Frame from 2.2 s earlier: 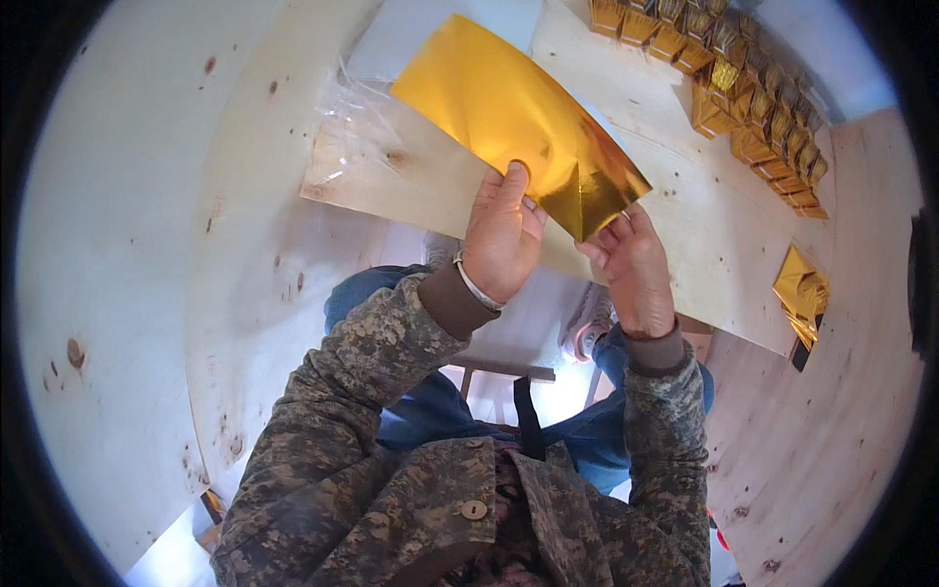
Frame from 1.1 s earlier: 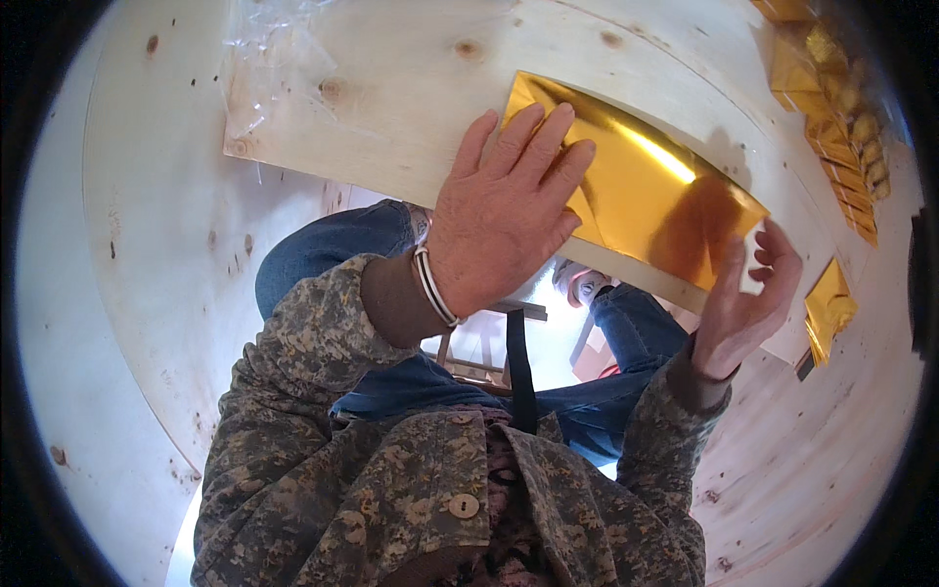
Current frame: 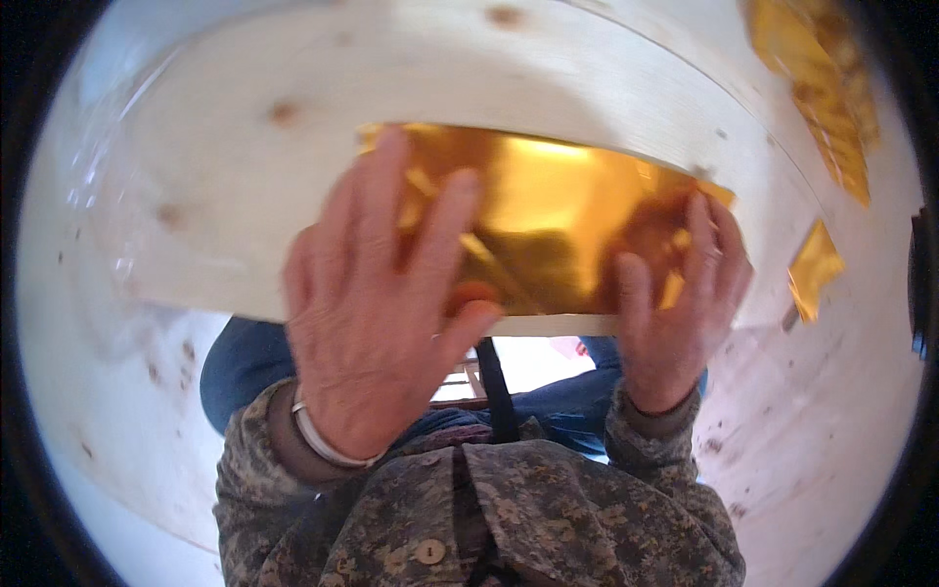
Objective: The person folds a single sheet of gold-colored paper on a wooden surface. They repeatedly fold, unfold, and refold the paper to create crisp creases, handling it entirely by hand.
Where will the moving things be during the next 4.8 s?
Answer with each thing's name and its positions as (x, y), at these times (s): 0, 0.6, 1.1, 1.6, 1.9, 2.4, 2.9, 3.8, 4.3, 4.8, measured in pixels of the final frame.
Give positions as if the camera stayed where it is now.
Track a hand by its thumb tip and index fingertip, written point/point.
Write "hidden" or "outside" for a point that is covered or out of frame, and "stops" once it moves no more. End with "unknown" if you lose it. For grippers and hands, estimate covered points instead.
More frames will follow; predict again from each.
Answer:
gold foil paper sheet: (543, 223) (559, 227) (543, 225) (541, 205) (544, 204) (562, 215) (589, 204) (592, 210) (600, 195) (581, 205)
left hand: (470, 310)/(458, 181) (460, 298)/(422, 178) (460, 336)/(434, 191) (369, 292)/(426, 232) (375, 291)/(432, 247) (374, 264)/(442, 217) (482, 253)/(508, 215) (486, 292)/(530, 217) (515, 345)/(529, 229) (515, 332)/(459, 169)
right hand: (629, 257)/(697, 197) (597, 264)/(680, 193) (605, 251)/(676, 189) (628, 236)/(689, 186) (630, 239)/(687, 186) (631, 237)/(689, 187) (628, 245)/(685, 190) (509, 353)/(531, 269) (504, 336)/(524, 256) (512, 333)/(525, 273)

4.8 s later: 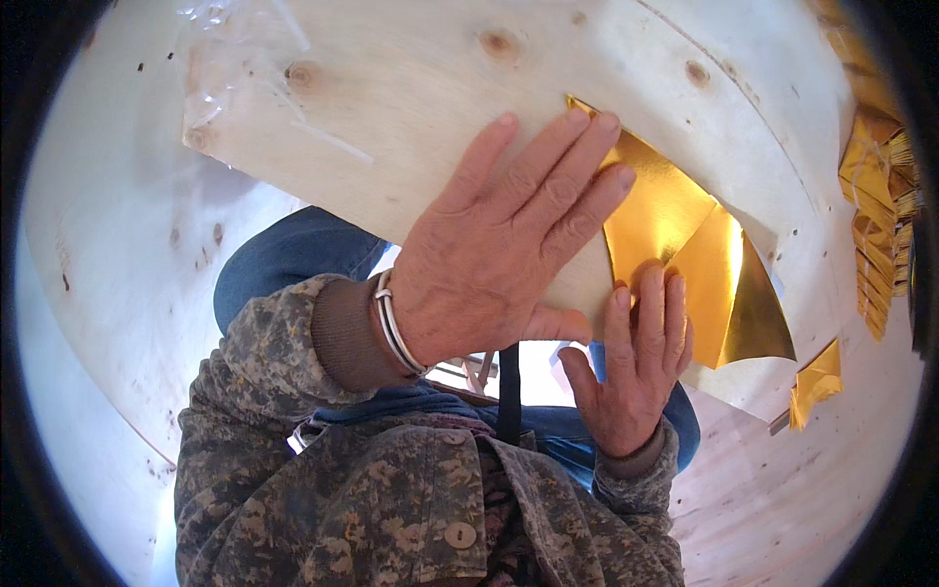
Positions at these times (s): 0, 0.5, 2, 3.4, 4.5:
left hand: (595, 336)/(610, 175) (603, 331)/(611, 170) (539, 349)/(621, 292) (509, 312)/(574, 204) (537, 333)/(617, 205)
right hand: (573, 340)/(613, 289) (575, 336)/(616, 285) (593, 340)/(632, 301) (604, 340)/(632, 296) (610, 342)/(644, 298)

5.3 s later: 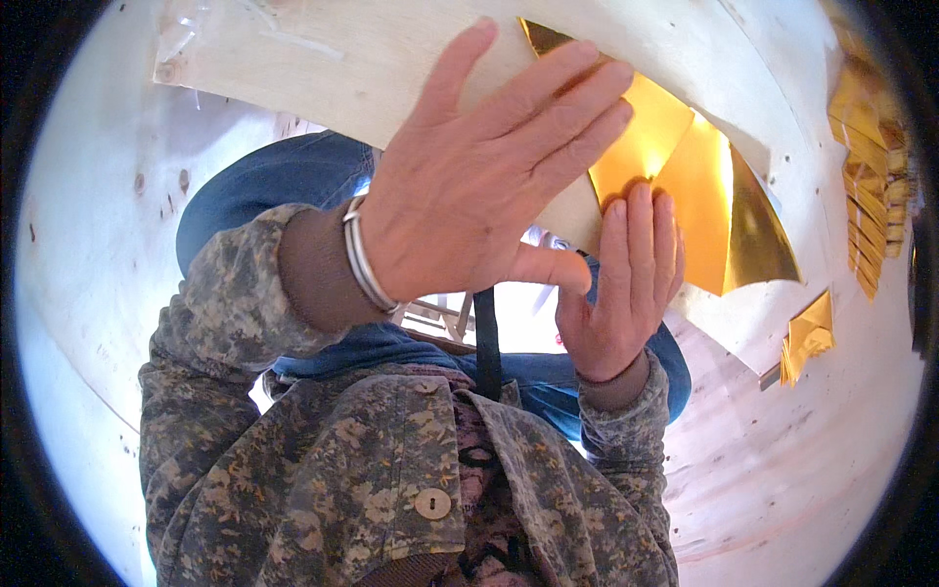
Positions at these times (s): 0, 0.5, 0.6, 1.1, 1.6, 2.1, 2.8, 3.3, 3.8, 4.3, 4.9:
gold foil paper sheet: (672, 164) (710, 179) (713, 180) (714, 181) (709, 178) (701, 174) (697, 215) (611, 510) (497, 582) outside (442, 586)
left hand: (572, 252)/(629, 115) (648, 265)/(690, 147) (652, 256)/(692, 142) (643, 231)/(689, 145) (633, 279)/(690, 167) (642, 190)/(698, 67) outside outside/(718, 577) outside outside outside
right hand: (597, 254)/(627, 205) (605, 244)/(634, 198) (607, 242)/(634, 197) (600, 251)/(631, 200) (607, 243)/(638, 195) (613, 238)/(641, 196) (670, 266)/(684, 244) (721, 510)/(723, 487) (621, 585)/(630, 570) outside/(579, 581) outside/(557, 579)

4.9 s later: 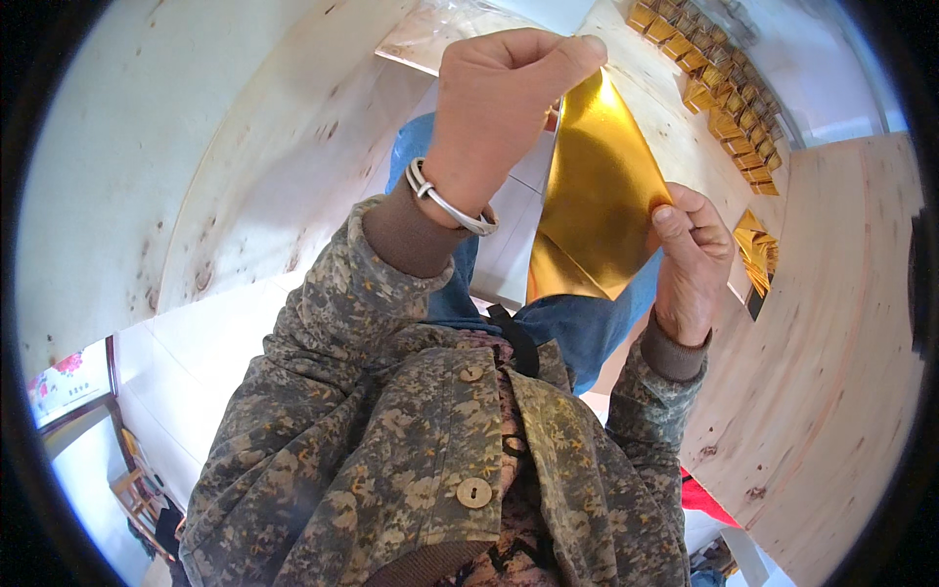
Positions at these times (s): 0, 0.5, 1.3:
gold foil paper sheet: (599, 194) (653, 162) (672, 156)
left hand: (589, 49)/(598, 66) (514, 90)/(554, 25) outside/(703, 577)
right hand: (661, 204)/(656, 191) (700, 195)/(707, 179) (707, 187)/(720, 175)

